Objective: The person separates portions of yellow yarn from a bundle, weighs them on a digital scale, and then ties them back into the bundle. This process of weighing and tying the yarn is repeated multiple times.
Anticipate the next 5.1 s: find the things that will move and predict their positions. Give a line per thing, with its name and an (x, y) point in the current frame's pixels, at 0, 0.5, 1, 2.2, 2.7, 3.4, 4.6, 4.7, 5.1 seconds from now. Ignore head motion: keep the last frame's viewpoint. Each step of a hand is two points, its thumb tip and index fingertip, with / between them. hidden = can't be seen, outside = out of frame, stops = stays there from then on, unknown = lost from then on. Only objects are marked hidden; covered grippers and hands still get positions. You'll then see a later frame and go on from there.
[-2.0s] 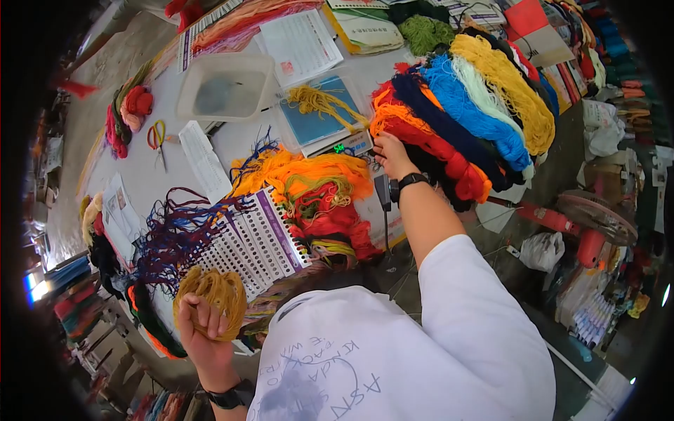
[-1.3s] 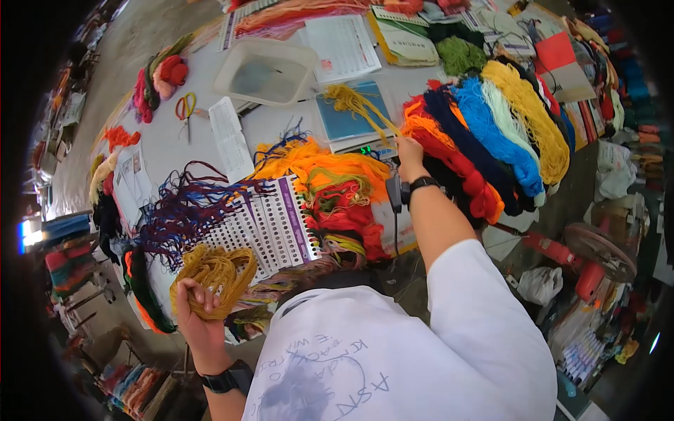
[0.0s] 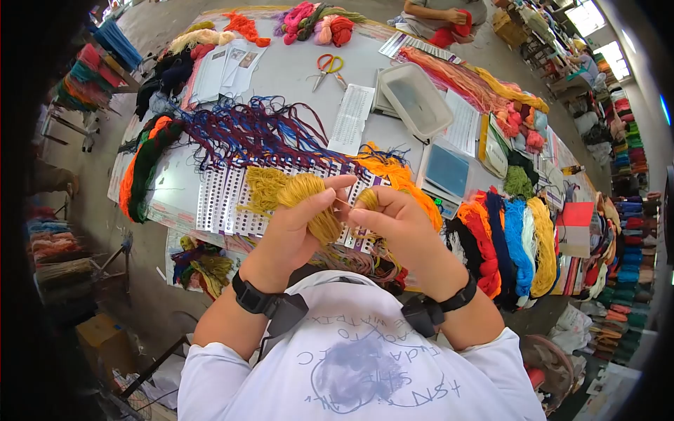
large mustard-yellow yarn bundle: (298, 198) (284, 204) (269, 203) (315, 186) (321, 189) (236, 178) (364, 181) (371, 182) (386, 185)
small portion of yellow yarn: (366, 199) (437, 195) (495, 174) hidden hidden hidden hidden hidden hidden
small portion of yellow yarn: hidden hidden hidden hidden (385, 186) (505, 263) (450, 169) stops
left hand: (330, 191)/(351, 177) (296, 186)/(320, 178) (221, 183)/(228, 175) (351, 208)/(370, 183) (318, 208)/(337, 210) (143, 115)/(154, 102) (345, 173)/(354, 180) (356, 175)/(362, 183) (372, 177)/(381, 185)
right hand: (353, 218)/(352, 214) (491, 146)/(477, 136) (581, 137)/(573, 119) (359, 207)/(362, 207) (446, 180)/(437, 191) (574, 260)/(570, 258) (464, 219)/(460, 221) (465, 222)/(461, 223) (462, 211)/(462, 210)

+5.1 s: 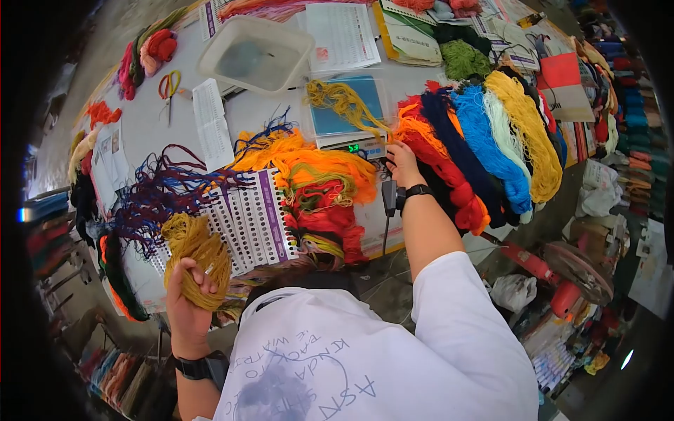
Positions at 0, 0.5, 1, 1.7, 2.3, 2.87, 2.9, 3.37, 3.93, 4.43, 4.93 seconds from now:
large mustard-yellow yarn bundle: (199, 255) (164, 276) (139, 322) (130, 333) (137, 316) (134, 347) (134, 348) (130, 346) (135, 329) (145, 317) (150, 269)
small portion of yellow yarn: (342, 103) (332, 109) (186, 284) (166, 306) (260, 182) (159, 310) (158, 310) hidden hidden hidden hidden
small portion of yellow yarn: hidden hidden hidden hidden hidden hidden hidden hidden hidden (217, 223) (436, 215)
left hand: (177, 266)/(190, 264) (166, 280)/(180, 266) (141, 317)/(152, 296) (143, 344)/(133, 304) (137, 319)/(143, 309) (125, 334)/(115, 331) (124, 336)/(115, 333) (120, 345)/(122, 333) (155, 338)/(146, 308) (128, 332)/(131, 326) (87, 297)/(81, 288)
right hand: (388, 145)/(391, 140) (365, 131)/(362, 141) (171, 323)/(172, 314) (152, 340)/(158, 344) (433, 25)/(354, 13) (121, 324)/(129, 321) (123, 329)/(131, 325) (155, 346)/(147, 335) (156, 330)/(156, 327) (221, 230)/(210, 234) (581, 172)/(574, 168)

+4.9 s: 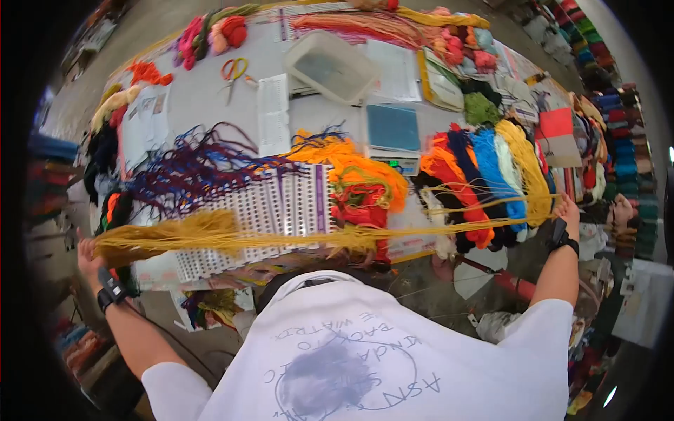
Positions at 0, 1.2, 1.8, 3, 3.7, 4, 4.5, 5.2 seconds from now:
large mustard-yellow yarn bundle: (168, 236) (250, 204) (292, 196) (200, 245) (182, 255) (185, 272) (176, 288) (189, 270)
small portion of yellow yarn: (453, 226) (395, 120) (398, 126) (267, 221) (325, 176) (331, 188) (215, 261) hidden
left hand: (87, 241)/(83, 228) (228, 204)/(235, 202) (270, 186)/(282, 189) (214, 231)/(245, 202) (217, 270)/(239, 254) (181, 256)/(191, 232) (164, 265)/(176, 256) (216, 283)/(238, 248)
right hand: (566, 192)/(561, 189) (431, 138)/(427, 141) (424, 163)/(425, 160) (250, 246)/(255, 247) (375, 132)/(368, 146) (343, 132)/(322, 133) (226, 272)/(231, 257) (236, 287)/(239, 280)

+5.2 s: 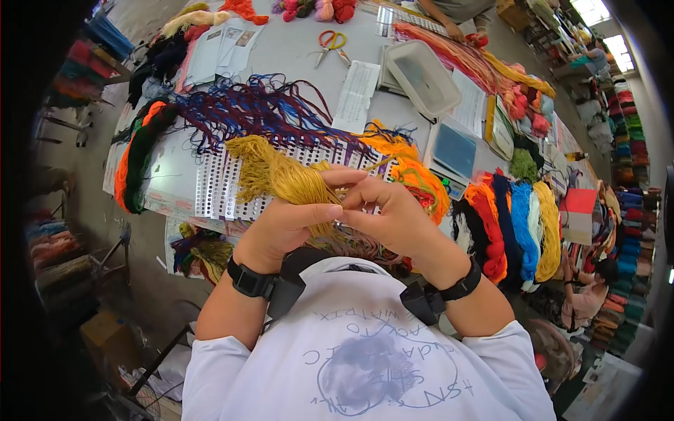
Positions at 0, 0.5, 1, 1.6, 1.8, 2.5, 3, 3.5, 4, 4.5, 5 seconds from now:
large mustard-yellow yarn bundle: (290, 181) (281, 172) (282, 165) (287, 159) (291, 150) (305, 144) (307, 152) (232, 157) (222, 160) (298, 136) (354, 147)
small portion of yellow yarn: hidden hidden hidden hidden hidden hidden (381, 163) (469, 238) (532, 229) (590, 176) (491, 132)
left hand: (332, 203)/(360, 180) (308, 177)/(346, 155) (321, 196)/(340, 158) (325, 186)/(341, 148) (326, 172)/(343, 136) (351, 167)/(355, 123) (311, 180)/(331, 170) (133, 116)/(146, 99) (132, 144)/(135, 130) (242, 92)/(246, 96) (330, 142)/(339, 148)
right hand: (341, 218)/(344, 213) (329, 209)/(335, 201) (347, 186)/(346, 182) (346, 184)/(345, 183) (348, 176)/(347, 179) (360, 172)/(366, 150) (431, 156)/(424, 163) (573, 239)/(570, 239) (614, 239)/(610, 236) (640, 167)/(635, 162) (549, 124)/(545, 127)

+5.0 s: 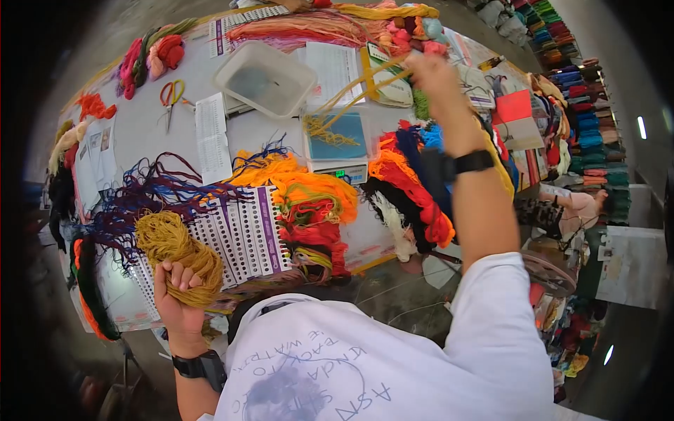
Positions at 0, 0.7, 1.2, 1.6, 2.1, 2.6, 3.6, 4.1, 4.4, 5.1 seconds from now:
large mustard-yellow yarn bundle: (181, 253) (239, 226) (230, 236) (186, 265) (147, 317) (142, 338) (149, 342) (144, 329) (141, 320) (140, 316)
small portion of yellow yarn: (342, 111) (331, 135) (332, 135) (315, 160) (204, 290) (195, 309) (202, 319) (197, 309) (203, 297) (341, 244)
left hand: (160, 265)/(167, 269) (215, 234)/(232, 242) (206, 249)/(221, 248) (201, 255)/(226, 233) (161, 310)/(184, 280) (167, 344)/(169, 313) (170, 350)/(180, 321) (167, 337)/(175, 305) (168, 336)/(179, 300) (140, 317)/(144, 296)
right hand: (411, 62)/(408, 68) (369, 175)/(371, 172) (360, 167)/(361, 165) (296, 205)/(291, 215) (195, 318)/(197, 312) (186, 334)/(192, 337) (195, 346)/(194, 344) (187, 336)/(191, 333) (203, 321)/(203, 319) (368, 168)/(345, 167)

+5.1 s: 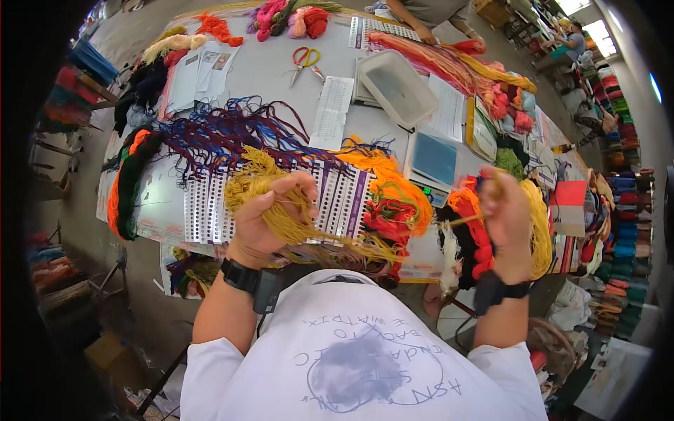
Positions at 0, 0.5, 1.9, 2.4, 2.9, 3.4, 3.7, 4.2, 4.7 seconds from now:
large mustard-yellow yarn bundle: (269, 195) (261, 200) (272, 186) (268, 182) (258, 182) (253, 184) (259, 182) stops
small portion of yellow yarn: (463, 220) (341, 151) hidden hidden hidden hidden hidden hidden hidden
left hand: (265, 196)/(295, 177) (260, 189)/(284, 169) (304, 174)/(344, 155) (302, 199)/(320, 169) (272, 206)/(308, 164) (263, 207)/(306, 169) (266, 195)/(304, 146) (273, 197)/(302, 143) (261, 204)/(293, 152)
right hand: (505, 173)/(489, 168) (344, 123)/(322, 129) (324, 205)/(328, 197) (339, 188)/(338, 185) (329, 195)/(324, 199) (329, 172)/(325, 179) (321, 181)/(321, 175) (316, 187)/(312, 181) (332, 187)/(331, 180)

